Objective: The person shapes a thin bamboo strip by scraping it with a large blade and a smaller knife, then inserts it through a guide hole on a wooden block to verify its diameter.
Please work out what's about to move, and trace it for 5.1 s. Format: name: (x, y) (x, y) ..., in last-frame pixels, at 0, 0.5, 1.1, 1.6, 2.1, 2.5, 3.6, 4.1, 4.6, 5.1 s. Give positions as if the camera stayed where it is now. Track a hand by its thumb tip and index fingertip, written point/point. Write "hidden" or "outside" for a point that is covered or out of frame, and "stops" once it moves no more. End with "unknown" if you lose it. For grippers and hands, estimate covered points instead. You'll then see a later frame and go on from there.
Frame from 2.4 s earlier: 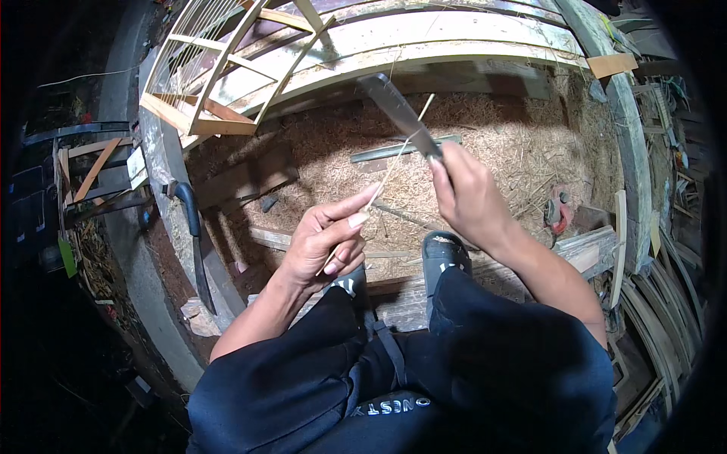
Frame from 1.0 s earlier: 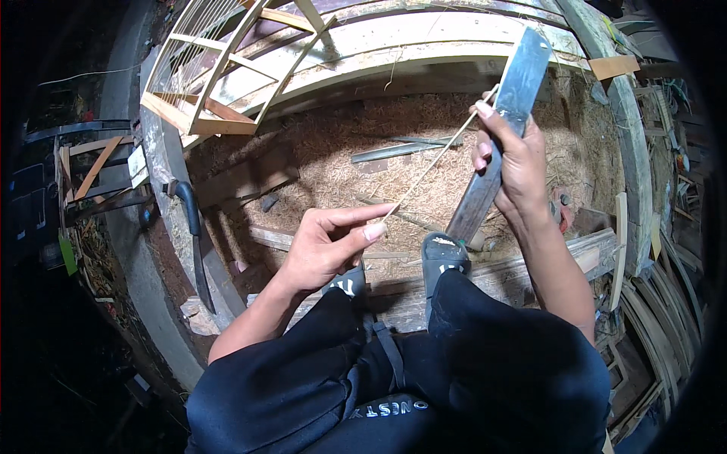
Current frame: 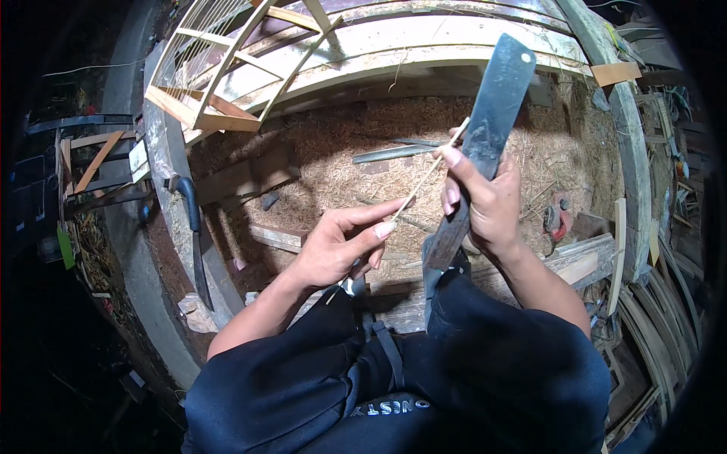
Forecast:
thin bamboo strip: (398, 212) (366, 206) (356, 205) (358, 207) (357, 209) (356, 211) (359, 213) (349, 217) (346, 221) (351, 226)
cleaver with a hole in its blade: (480, 153) (394, 151) (361, 197) (366, 191) (375, 176) (364, 200) (372, 187) (371, 194) stops
left hand: (389, 226)/(404, 198) (367, 204)/(379, 171) (350, 200)/(364, 172) (350, 198)/(370, 184) (350, 196)/(371, 169) (351, 201)/(369, 173) (352, 204)/(369, 179) (352, 203)/(366, 170) (343, 197)/(368, 167) (353, 207)/(374, 192)
right hand: (447, 150)/(448, 142) (415, 197)/(407, 155) (381, 230)/(375, 193) (384, 224)/(379, 184) (391, 208)/(388, 171) (389, 228)/(380, 190) (401, 216)/(392, 181) (397, 223)/(391, 184) stops

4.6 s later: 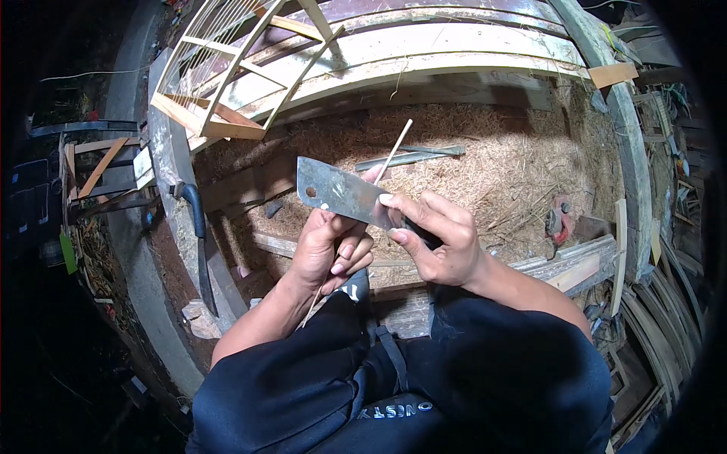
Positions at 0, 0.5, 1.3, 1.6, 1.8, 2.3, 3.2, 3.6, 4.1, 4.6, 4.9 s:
cleaver with a hole in its blade: (370, 204) (373, 202) (389, 184) (447, 128) (455, 139) (410, 153) (402, 159) (369, 219) (400, 162) (367, 203) (378, 178)
left hand: (348, 202)/(372, 174) (358, 212)/(378, 197) (363, 219)/(382, 202) (360, 213)/(379, 181) (365, 214)/(384, 184) (366, 216)/(382, 186) (364, 213)/(378, 187) (362, 214)/(374, 180) (360, 208)/(382, 183) (356, 206)/(370, 176) (353, 209)/(368, 173)
right hand: (397, 233)/(391, 197) (398, 231)/(391, 194) (412, 212)/(406, 179) (452, 155)/(451, 129) (458, 162)/(453, 138) (418, 186)/(429, 177) (414, 191)/(430, 187) (388, 240)/(402, 228) (410, 198)/(422, 190) (387, 220)/(388, 204) (395, 209)/(398, 191)

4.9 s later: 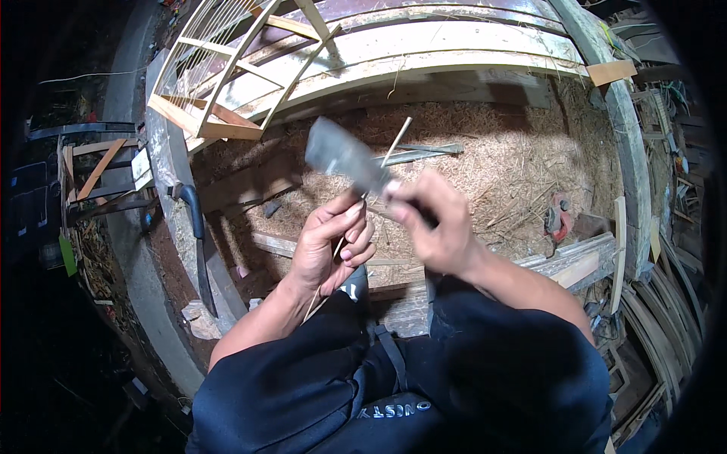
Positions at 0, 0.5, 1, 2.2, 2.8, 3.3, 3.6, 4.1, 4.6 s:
thin bamboo strip: (353, 219) (352, 218) (353, 222) (350, 226) (346, 234) (347, 234) (346, 238) (343, 244) (346, 254)
cleaver with a hole in its blade: (375, 178) (363, 209) (365, 211) (386, 181) (383, 183) (400, 168) (390, 184) (379, 202) (385, 190)
left hand: (350, 209)/(366, 173) (349, 205)/(367, 174) (351, 206)/(372, 176) (356, 205)/(375, 188) (352, 215)/(374, 184) (355, 219)/(380, 180) unknown
right hand: (393, 209)/(395, 191) (389, 225)/(390, 209) (386, 239)/(386, 221) (397, 216)/(400, 202) (402, 212)/(404, 202) (414, 202)/(418, 193) (411, 213)/(416, 203) (402, 228)/(405, 215) (408, 221)/(410, 208)

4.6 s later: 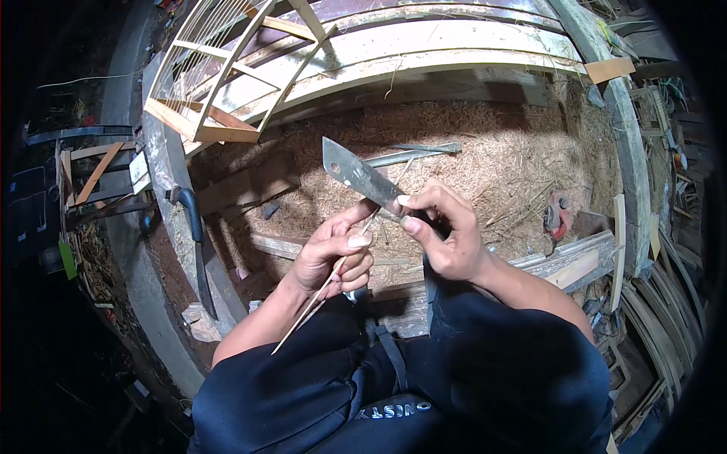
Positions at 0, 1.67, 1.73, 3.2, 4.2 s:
thin bamboo strip: (344, 257) (335, 239) (324, 235) (197, 315) (196, 303)
cleaver with a hole in its blade: (383, 192) (450, 160) (449, 157) (213, 266) (212, 270)
left hand: (361, 238)/(386, 197) (349, 229)/(376, 204) (348, 229)/(371, 204) (195, 289)/(196, 283) (194, 285)/(195, 279)
right hand: (406, 223)/(408, 210) (424, 158)/(423, 144) (422, 152)/(420, 139) (229, 280)/(220, 266) (230, 279)/(217, 269)

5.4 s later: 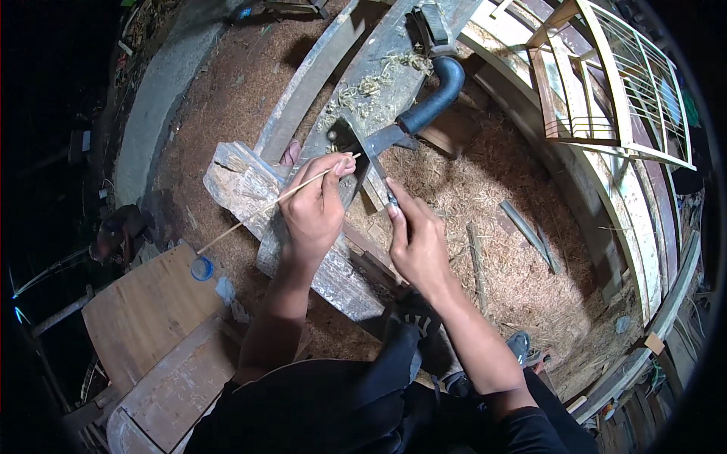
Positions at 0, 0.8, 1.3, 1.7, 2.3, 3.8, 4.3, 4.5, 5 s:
thin bamboo strip: (284, 196) (281, 192) (276, 192) (271, 190) (269, 190) (271, 199) (270, 196) (269, 204) (270, 196)
cleaver with a hole in its blade: (381, 176) (367, 170) (370, 168) (369, 168) (370, 174) stops
right hand: (398, 209)/(394, 181) (386, 208)/(381, 179) (386, 209)/(382, 180) (384, 213)/(380, 184) (390, 211)/(386, 184) (393, 207)/(390, 181) (391, 207)/(388, 179) (387, 213)/(383, 186) (386, 214)/(382, 185)

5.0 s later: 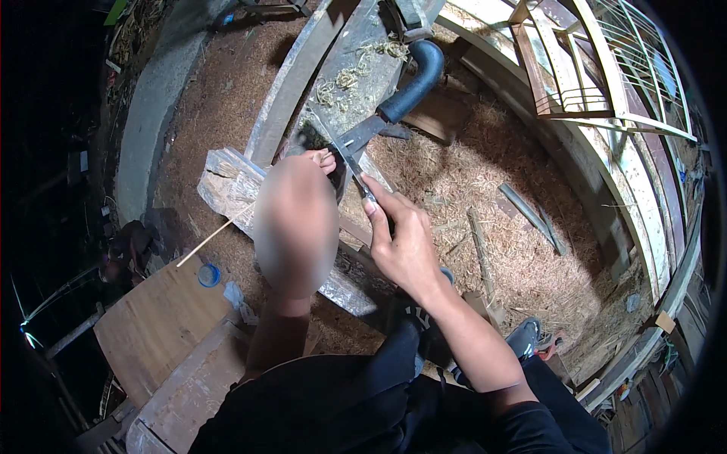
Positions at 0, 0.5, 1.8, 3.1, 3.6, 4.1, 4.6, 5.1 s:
thin bamboo strip: (258, 200) (259, 198) (252, 196) (249, 186) (249, 191) (249, 187) (253, 190) (364, 157)
cleaver with a hole in its blade: (354, 170) (359, 171) (345, 165) (349, 164) (350, 167) (351, 168) (357, 160) (545, 171)
left hand: (312, 159)/(317, 151) (315, 157)/(321, 149) (306, 155)/(308, 149) (310, 151)/(313, 145) (309, 153)/(315, 146) (310, 151)/(316, 145) (310, 155)/(315, 148) (395, 150)/(411, 146)
right hand: (375, 208)/(369, 178) (379, 205)/(374, 176) (363, 206)/(359, 179) (369, 201)/(364, 172) (375, 198)/(372, 171) (372, 203)/(368, 177) (375, 194)/(371, 170) (504, 192)/(496, 185)

